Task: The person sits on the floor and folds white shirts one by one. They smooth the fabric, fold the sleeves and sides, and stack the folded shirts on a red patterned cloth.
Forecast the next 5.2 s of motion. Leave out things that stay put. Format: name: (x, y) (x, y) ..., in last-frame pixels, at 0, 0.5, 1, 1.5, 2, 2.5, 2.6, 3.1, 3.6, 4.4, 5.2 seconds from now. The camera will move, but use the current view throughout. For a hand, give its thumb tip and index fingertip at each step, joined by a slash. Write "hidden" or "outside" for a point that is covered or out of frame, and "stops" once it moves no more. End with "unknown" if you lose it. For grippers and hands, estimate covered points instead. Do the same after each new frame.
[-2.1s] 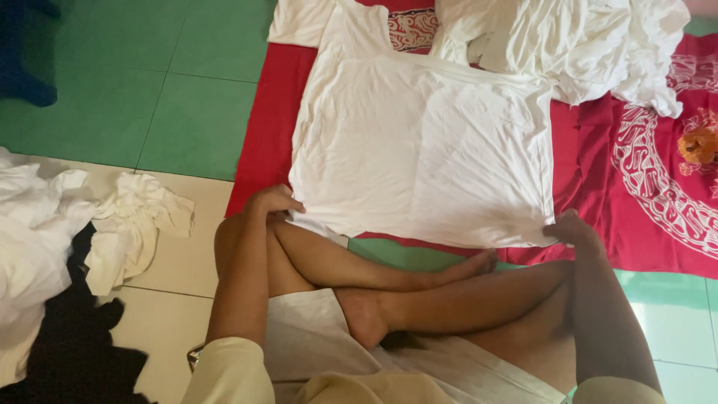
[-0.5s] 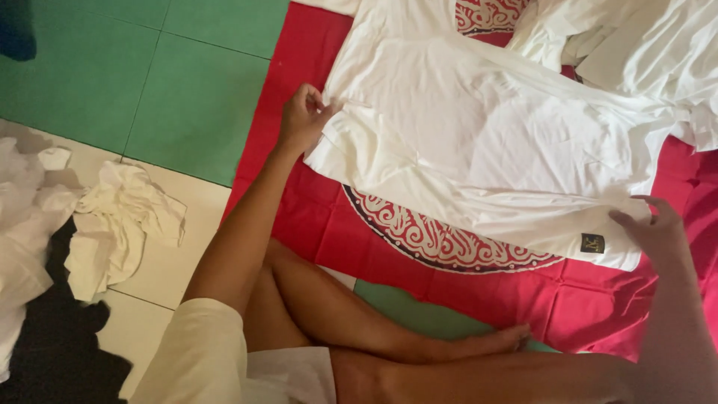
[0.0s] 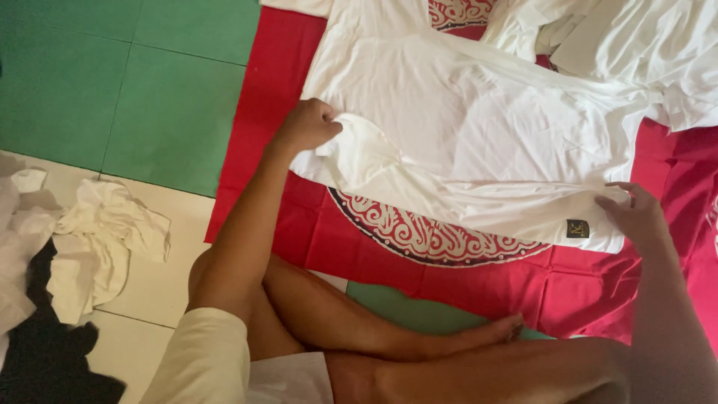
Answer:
white T-shirt with black label: (458, 132) (455, 128) (456, 134) (460, 125) (465, 124) (462, 123) (465, 124) (460, 128) (453, 128) (458, 131) (455, 151)
left hand: (331, 124)/(318, 125) (326, 98)/(310, 96) (366, 157)/(362, 156) (373, 112)/(360, 104) (373, 165)/(365, 127) (305, 162)/(298, 146) (298, 163)/(294, 154) (292, 166)/(290, 163) (299, 160)/(297, 160) (276, 152)/(275, 159) (282, 193)/(280, 193)
right hand: (600, 199)/(610, 189) (619, 195)/(614, 195) (598, 199)/(597, 197) (603, 203)/(603, 201) (635, 183)/(639, 179) (612, 209)/(627, 197) (619, 208)/(635, 195) (603, 223)/(620, 211) (593, 241)/(614, 243) (638, 263)/(631, 254) (634, 292)/(608, 285)

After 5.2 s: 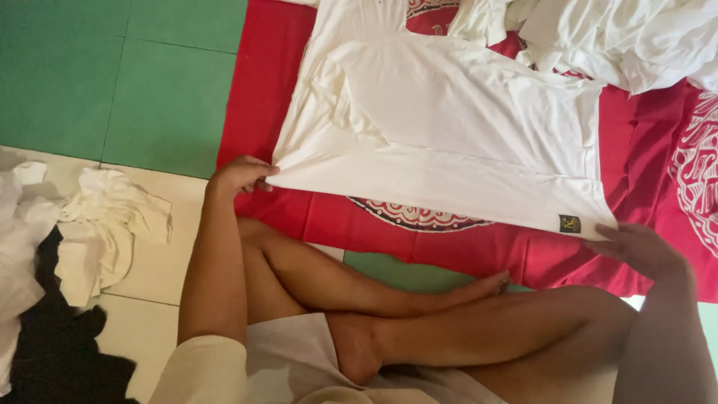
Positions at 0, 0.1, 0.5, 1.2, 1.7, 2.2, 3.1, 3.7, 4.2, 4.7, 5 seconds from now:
white T-shirt with black label: (435, 123) (434, 125) (434, 124) (429, 120) (426, 122) (433, 121) (416, 122) (408, 128) (396, 125) (419, 126) (420, 119)
left hand: (277, 172)/(275, 174) (279, 176)/(278, 176) (281, 173)/(274, 171) (361, 184)/(358, 143) (358, 187)/(356, 143) (337, 176)/(332, 147) (342, 172)/(321, 121) (309, 105)/(315, 129) (274, 89)/(301, 123) (322, 147)/(311, 137) (316, 149)/(298, 126)
right hand: (609, 244)/(586, 240) (593, 245)/(580, 235) (586, 230)/(583, 229) (581, 181)/(582, 173) (481, 214)/(485, 175) (474, 186)/(466, 159) (371, 85)/(383, 78) (344, 191)/(343, 184) (311, 169)/(308, 161) (358, 165)/(368, 165) (362, 164)/(378, 158)

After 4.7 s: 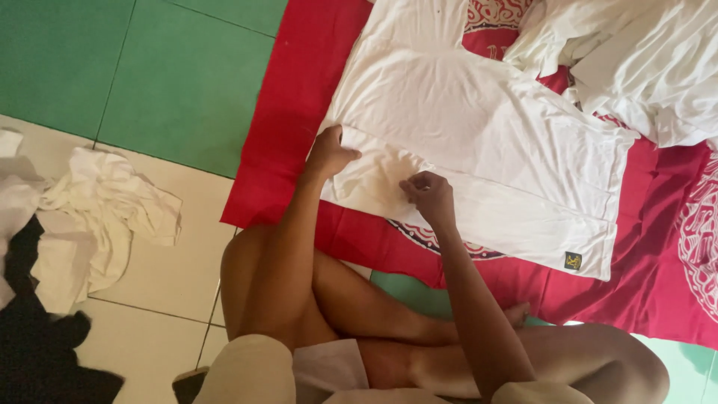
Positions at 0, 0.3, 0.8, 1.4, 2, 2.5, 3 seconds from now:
white T-shirt with black label: (471, 151) (475, 146) (471, 151) (470, 148) (463, 143) (470, 148) (450, 158)
left hand: (361, 156)/(348, 143) (357, 159)/(340, 131) (393, 194)/(400, 156) (394, 207)/(401, 157) (391, 205)/(403, 155) (391, 204)/(405, 153) (410, 184)/(405, 142)
right hand: (401, 183)/(408, 183) (406, 182)/(420, 177) (391, 197)/(401, 166) (549, 206)/(555, 187) (592, 119)/(599, 106) (612, 112)/(615, 113) (621, 110)/(627, 112)

